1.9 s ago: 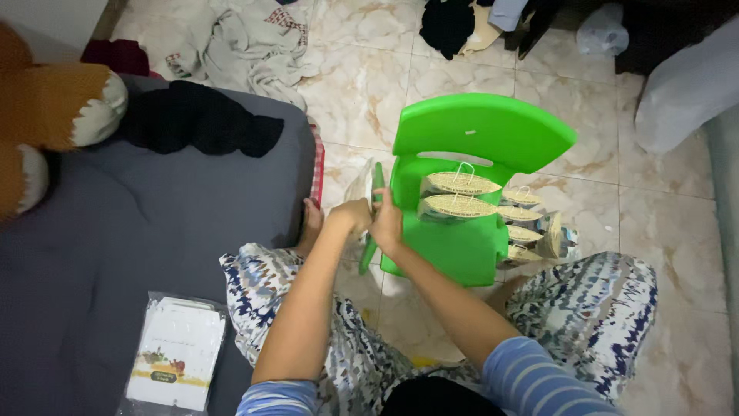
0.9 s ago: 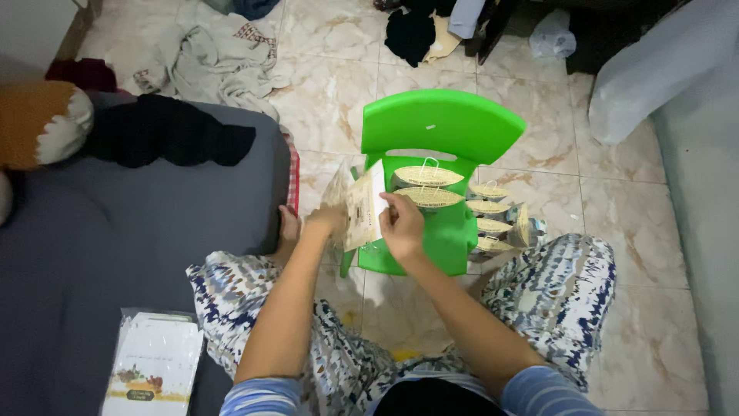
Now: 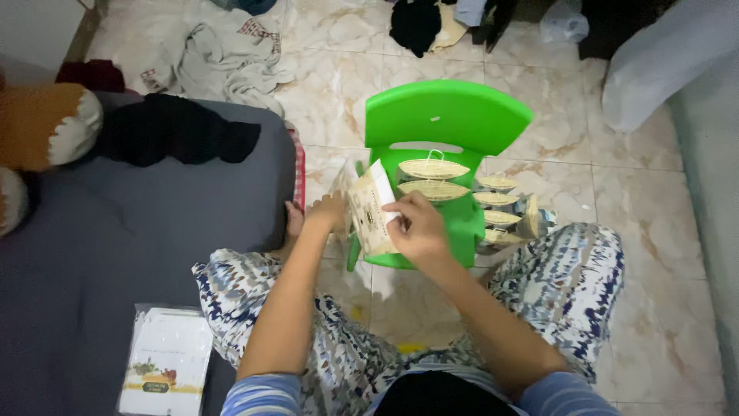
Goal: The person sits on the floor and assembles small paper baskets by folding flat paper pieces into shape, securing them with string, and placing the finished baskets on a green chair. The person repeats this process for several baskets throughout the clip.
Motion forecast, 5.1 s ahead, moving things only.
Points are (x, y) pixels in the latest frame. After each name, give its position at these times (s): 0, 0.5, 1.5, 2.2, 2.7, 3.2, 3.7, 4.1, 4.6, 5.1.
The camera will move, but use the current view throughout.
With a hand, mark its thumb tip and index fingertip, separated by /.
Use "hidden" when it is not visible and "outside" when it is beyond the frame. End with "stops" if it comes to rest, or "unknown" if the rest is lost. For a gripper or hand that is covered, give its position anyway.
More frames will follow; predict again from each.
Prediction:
cream printed paper gift basket with string handles: (373, 210) (440, 222) (446, 238) (446, 239) (442, 238) (443, 223) (433, 218) (442, 225) (445, 226) (452, 218)
left hand: (343, 219)/(335, 193) (445, 281)/(410, 175) (458, 282)/(436, 202) (450, 255)/(447, 230) (449, 250)/(440, 226) (446, 254)/(424, 204) (443, 261)/(432, 206) (445, 259)/(431, 202) (445, 263)/(432, 201) (469, 259)/(423, 205)
right hand: (394, 220)/(386, 208) (465, 224)/(469, 211) (445, 275)/(461, 207) (454, 246)/(466, 210) (449, 244)/(456, 218) (443, 253)/(472, 203) (437, 268)/(476, 241) (427, 270)/(448, 236) (446, 256)/(441, 244) (437, 266)/(488, 234)

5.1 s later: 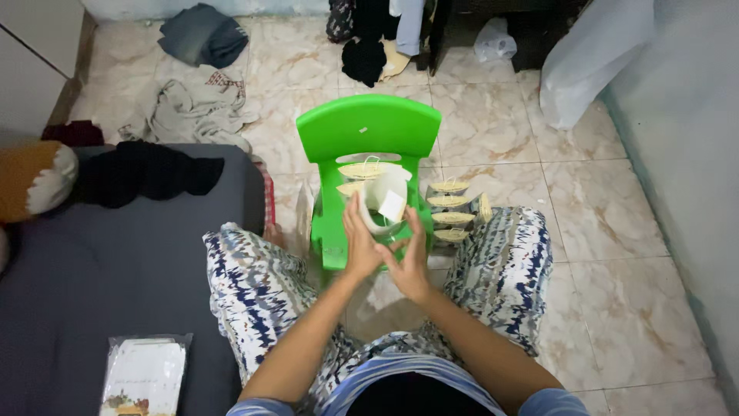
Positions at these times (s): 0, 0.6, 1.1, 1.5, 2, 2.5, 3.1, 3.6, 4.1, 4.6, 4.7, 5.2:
cream printed paper gift basket with string handles: (383, 203) (397, 240) (388, 217) (388, 216) (390, 213) (388, 213) (384, 228) (391, 219) (387, 216) (384, 217) (385, 217) (388, 223)
left hand: (406, 239)/(355, 194) (396, 265)/(378, 205) (398, 253)/(376, 198) (396, 253)/(375, 195) (387, 243)/(367, 196) (388, 241)/(366, 194) (385, 252)/(368, 202) (379, 237)/(355, 193) (386, 238)/(381, 216) (383, 234)/(374, 222) (383, 234)/(375, 220) (379, 227)/(371, 223)
right hand: (377, 248)/(415, 212) (397, 254)/(404, 221) (395, 243)/(427, 217) (376, 253)/(394, 216) (378, 246)/(387, 219) (381, 246)/(388, 225) (411, 232)/(427, 196) (387, 240)/(416, 207) (389, 240)/(401, 211) (395, 231)/(398, 216) (396, 230)/(397, 219) (403, 224)/(405, 220)

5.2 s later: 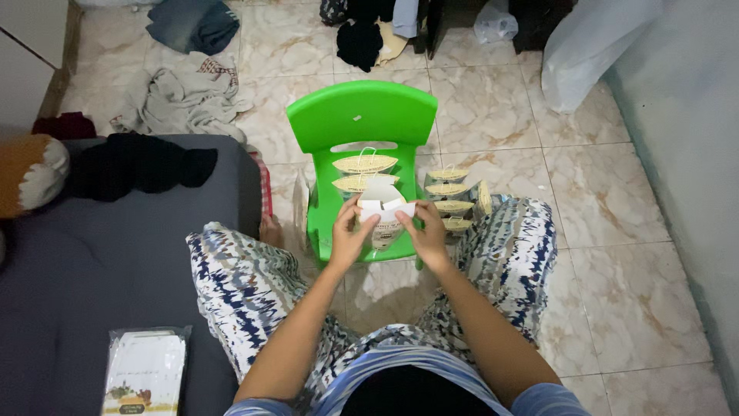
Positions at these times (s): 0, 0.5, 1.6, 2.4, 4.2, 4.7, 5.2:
left hand: (376, 218)/(368, 214) (373, 215)/(363, 197) (399, 252)/(380, 200) (406, 244)/(353, 195) unknown
right hand: (400, 215)/(402, 211) (398, 215)/(407, 201) (411, 206)/(415, 193) (375, 243)/(392, 206) (388, 234)/(396, 209) stops

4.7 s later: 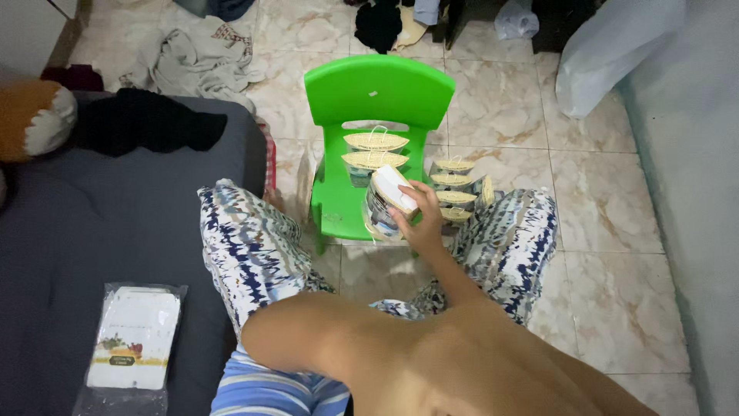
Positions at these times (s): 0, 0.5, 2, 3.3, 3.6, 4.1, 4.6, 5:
right hand: (391, 211)/(403, 187) (393, 213)/(403, 191) (401, 197)/(410, 194) (403, 193)/(416, 188) (402, 196)/(412, 192) (403, 197)/(413, 194) (398, 197)/(420, 180) (402, 199)/(402, 183)

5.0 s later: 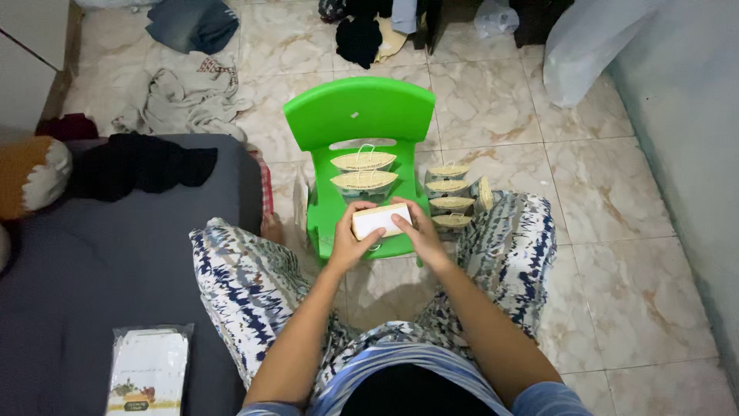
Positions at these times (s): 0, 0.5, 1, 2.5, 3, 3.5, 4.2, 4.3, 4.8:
left hand: (382, 230)/(373, 208) (377, 223)/(372, 211) (375, 220)/(372, 211) (386, 236)/(364, 192) (382, 225)/(367, 207) (371, 223)/(357, 204) (364, 237)/(351, 197) (362, 234)/(353, 195) (364, 216)/(354, 198)
right hand: (395, 218)/(394, 201) (397, 214)/(393, 204) (393, 216)/(391, 206) (392, 227)/(405, 193) (392, 218)/(395, 214) (384, 230)/(391, 223) (390, 217)/(406, 191) (385, 219)/(398, 196) (385, 221)/(392, 203)

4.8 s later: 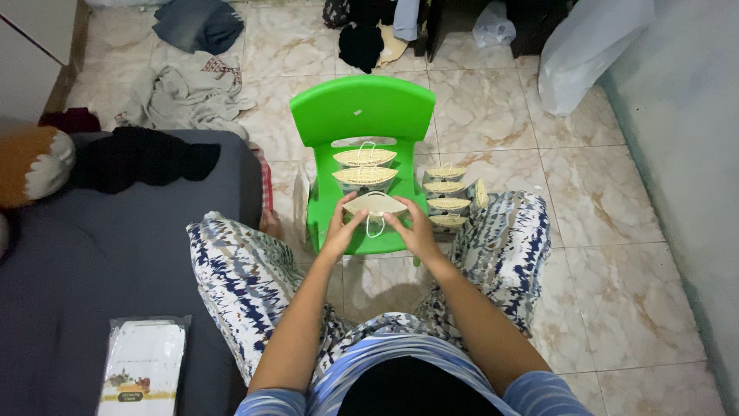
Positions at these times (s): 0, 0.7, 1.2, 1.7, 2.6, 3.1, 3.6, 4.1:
left hand: (365, 212)/(355, 194) (366, 206)/(363, 198) (353, 205)/(358, 196) (354, 207)/(353, 191) (364, 214)/(368, 205) (361, 212)/(363, 201) (371, 224)/(369, 206) (379, 229)/(377, 205)
right hand: (386, 216)/(393, 199) (389, 207)/(394, 203) (400, 204)/(396, 198) (399, 202)/(404, 192) (386, 224)/(383, 197) (396, 217)/(388, 205) (390, 221)/(387, 200) (388, 218)/(389, 209)

